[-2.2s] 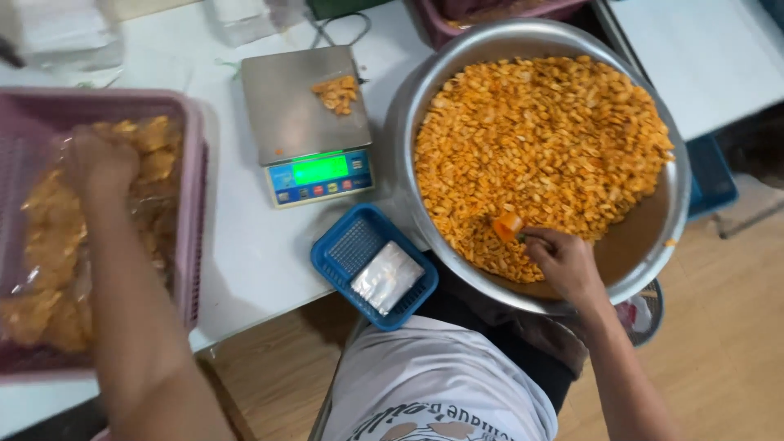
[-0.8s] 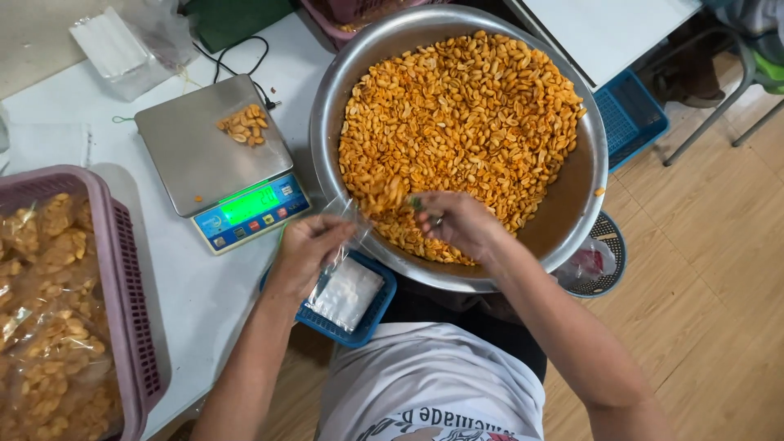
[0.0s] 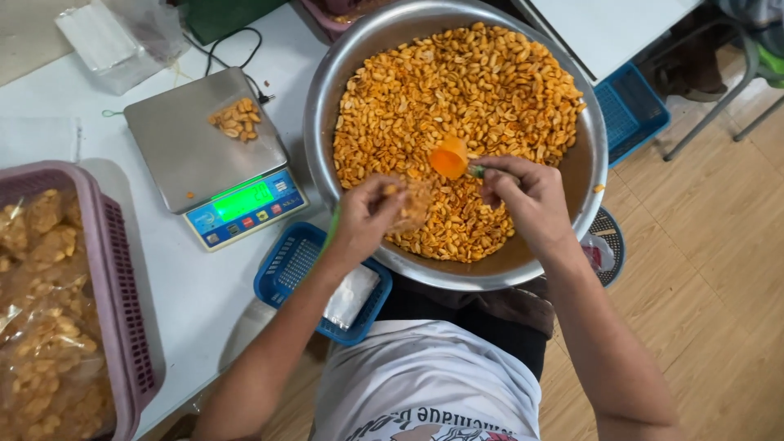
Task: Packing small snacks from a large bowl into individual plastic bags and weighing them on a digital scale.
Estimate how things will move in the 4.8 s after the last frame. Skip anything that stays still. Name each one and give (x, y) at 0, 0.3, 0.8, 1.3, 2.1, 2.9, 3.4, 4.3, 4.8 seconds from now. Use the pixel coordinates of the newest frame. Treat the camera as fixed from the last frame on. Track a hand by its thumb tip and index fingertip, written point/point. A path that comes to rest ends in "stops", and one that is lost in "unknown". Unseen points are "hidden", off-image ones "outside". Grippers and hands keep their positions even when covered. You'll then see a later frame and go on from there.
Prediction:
orange scoop with green handle: (451, 159) (437, 196) (434, 221) (437, 221) (404, 147) (452, 180) (405, 212) (455, 163) (443, 201)
small clear snack bag: (236, 119) (236, 119) (246, 137) (411, 214) hidden hidden hidden hidden hidden
small clear snack bag: (408, 205) (209, 116) (176, 130) stops
small clear snack bag: hidden hidden hidden hidden hidden (318, 260) (349, 229) (424, 216) (235, 115)
left hand: (407, 193)/(408, 191) (223, 109)/(223, 111) (224, 123)/(227, 119) (407, 206)/(419, 192) outside (312, 259)/(318, 264) (351, 229)/(349, 230) (414, 197)/(419, 194) (234, 133)/(231, 131)
right hand: (485, 179)/(469, 168) (470, 217)/(454, 206) (459, 238)/(448, 229) (463, 237)/(448, 227) (430, 153)/(417, 164) (458, 206)/(452, 198) (444, 210)/(432, 208) (497, 175)/(482, 166) (477, 205)/(467, 200)

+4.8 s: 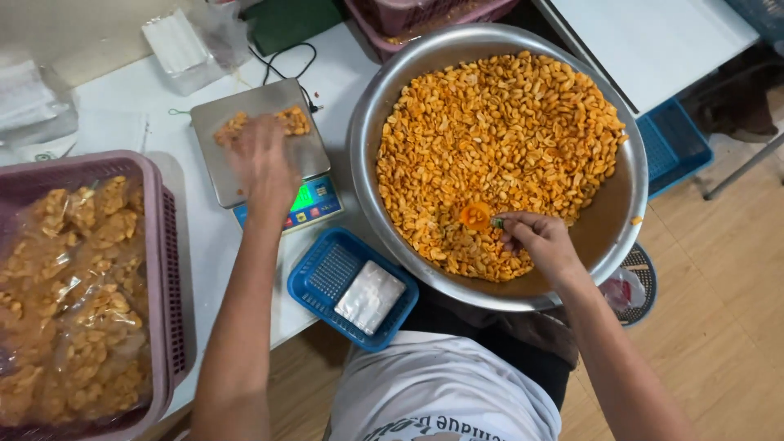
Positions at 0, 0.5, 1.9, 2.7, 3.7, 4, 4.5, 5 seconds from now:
orange scoop with green handle: (477, 217) (478, 203) (487, 183) (474, 195) (428, 218) (442, 192) (487, 172) (458, 231)
small clear snack bag: (232, 129) (314, 161) (453, 220) hidden hidden hidden hidden hidden
small clear snack bag: hidden hidden hidden hidden (375, 237) (419, 222) (454, 206) (244, 126)
left hand: (284, 135)/(282, 133) (283, 149)/(274, 142) (456, 234)/(458, 189) (103, 180)/(65, 159) (378, 242)/(378, 241) (430, 226)/(422, 214) (452, 220)/(452, 194) (253, 115)/(252, 115)
right hand: (511, 223)/(501, 218) (513, 217)/(501, 209) (526, 201)/(514, 188) (497, 195)/(499, 211) (465, 221)/(450, 221) (472, 215)/(461, 201) (520, 197)/(508, 182) (478, 247)/(469, 241)

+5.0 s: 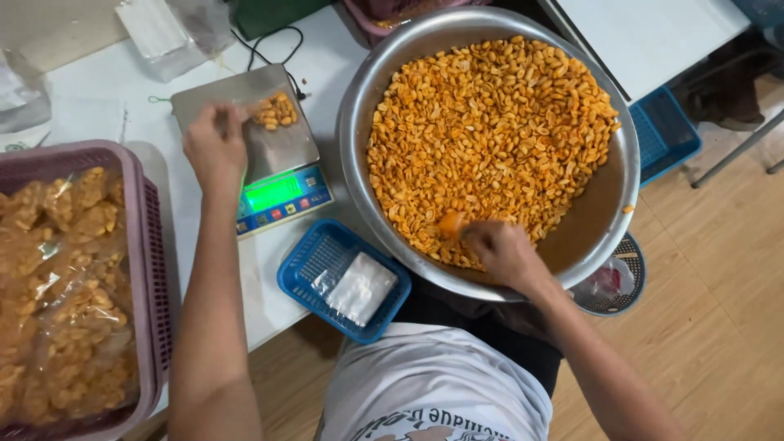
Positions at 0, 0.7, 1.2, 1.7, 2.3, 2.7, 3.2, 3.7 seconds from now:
orange scoop with green handle: (453, 225) (475, 190) (491, 173) (504, 210) (459, 237) (432, 216) (474, 170) (494, 168)
small clear snack bag: (274, 111) (394, 188) (418, 221) hidden hidden hidden hidden hidden
small clear snack bag: hidden hidden hidden hidden (349, 262) (363, 233) (446, 217) (464, 201)
left hand: (240, 107)/(239, 107) (404, 211)/(383, 148) (409, 212)/(408, 186) unknown
right hand: (474, 241)/(464, 235) (513, 204)/(500, 195) (533, 189)/(518, 177) (537, 224)/(527, 220) (469, 249)/(461, 247) (473, 220)/(461, 217) (495, 201)/(486, 186) (524, 195)/(515, 182)

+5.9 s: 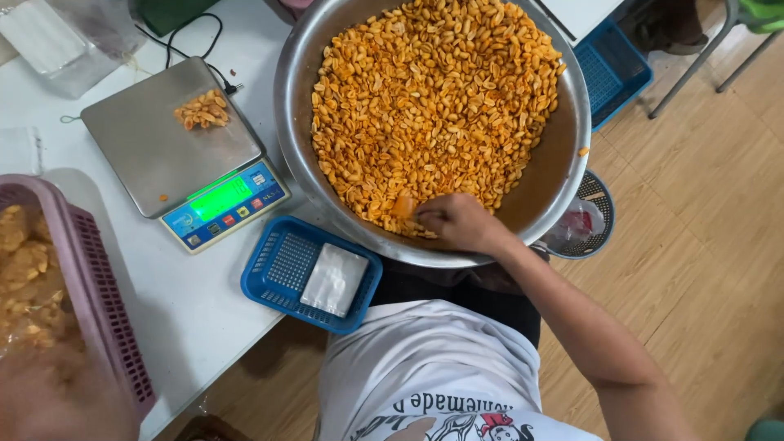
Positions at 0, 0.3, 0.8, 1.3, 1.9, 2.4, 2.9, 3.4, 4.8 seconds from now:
orange scoop with green handle: (404, 208) (454, 171) (409, 215) (437, 159) (387, 162) (640, 153) (426, 178) (375, 205) (409, 187)
small clear snack bag: hidden hidden hidden hidden hidden hidden (304, 262) (317, 222) (150, 126)
right hand: (425, 225)/(414, 219) (474, 193)/(459, 189) (419, 231)/(416, 236) (449, 175)/(441, 172) (404, 181)/(396, 174) (668, 176)/(657, 163) (433, 199)/(429, 197) (406, 200)/(397, 201) (429, 205)/(423, 196)

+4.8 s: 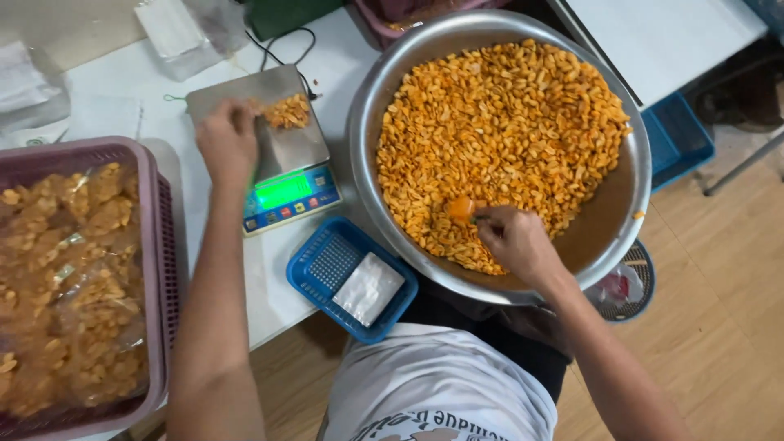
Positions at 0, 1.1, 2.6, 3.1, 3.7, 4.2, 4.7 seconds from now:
orange scoop with green handle: (462, 209) (489, 177) (431, 226) (448, 184) (506, 156) (456, 210) (473, 232)
small clear snack bag: (288, 113) (454, 213) hidden hidden hidden hidden hidden
small clear snack bag: (246, 113) (228, 109) (228, 109) (228, 109) (228, 109) (228, 109) (242, 137)
small clear snack bag: hidden hidden (341, 248) (404, 211) (452, 206) (299, 105) (285, 105)
left hand: (248, 107)/(247, 108) (449, 242)/(461, 192) (335, 247)/(346, 243) (416, 217)/(407, 213) (457, 208)/(460, 192) (306, 109)/(306, 107) (214, 120)/(217, 118)
right hand: (478, 230)/(474, 220) (515, 205)/(505, 192) (451, 224)/(448, 225) (486, 195)/(469, 190) (515, 194)/(510, 182) (469, 228)/(468, 224) (489, 254)/(483, 246)

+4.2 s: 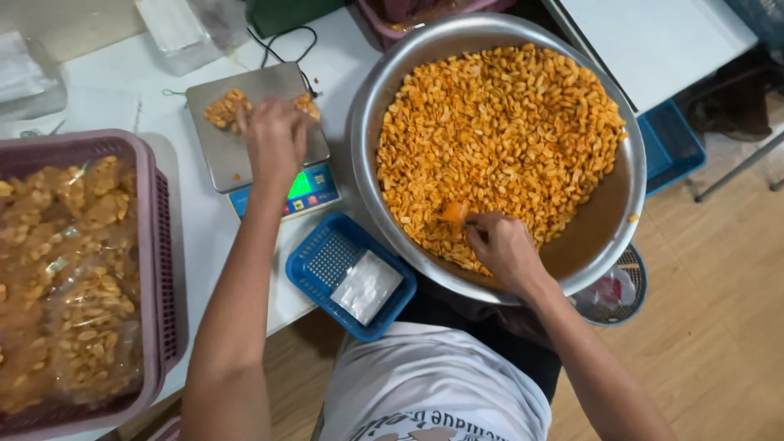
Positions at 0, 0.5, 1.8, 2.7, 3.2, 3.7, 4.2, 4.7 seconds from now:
orange scoop with green handle: (456, 216) (472, 237) (484, 253) (444, 151) (428, 202) (446, 202) (470, 174) (456, 231)
small clear snack bag: (227, 110) (245, 140) (470, 252) hidden hidden hidden hidden hidden
small clear snack bag: hidden hidden hidden hidden (344, 256) (393, 222) (447, 219) (352, 128)
left hand: (309, 113)/(309, 111) (217, 122)/(221, 120) (476, 225)/(486, 234) (311, 276)/(293, 252) (342, 255)/(347, 253) (403, 226)/(395, 223) (455, 225)/(444, 186) (348, 126)/(348, 124)
right hand: (469, 234)/(467, 229) (487, 259)/(482, 252) (484, 260)/(484, 254) (463, 161)/(458, 167) (444, 218)/(434, 212) (487, 207)/(468, 205) (494, 207)/(485, 196) (472, 250)/(463, 242)

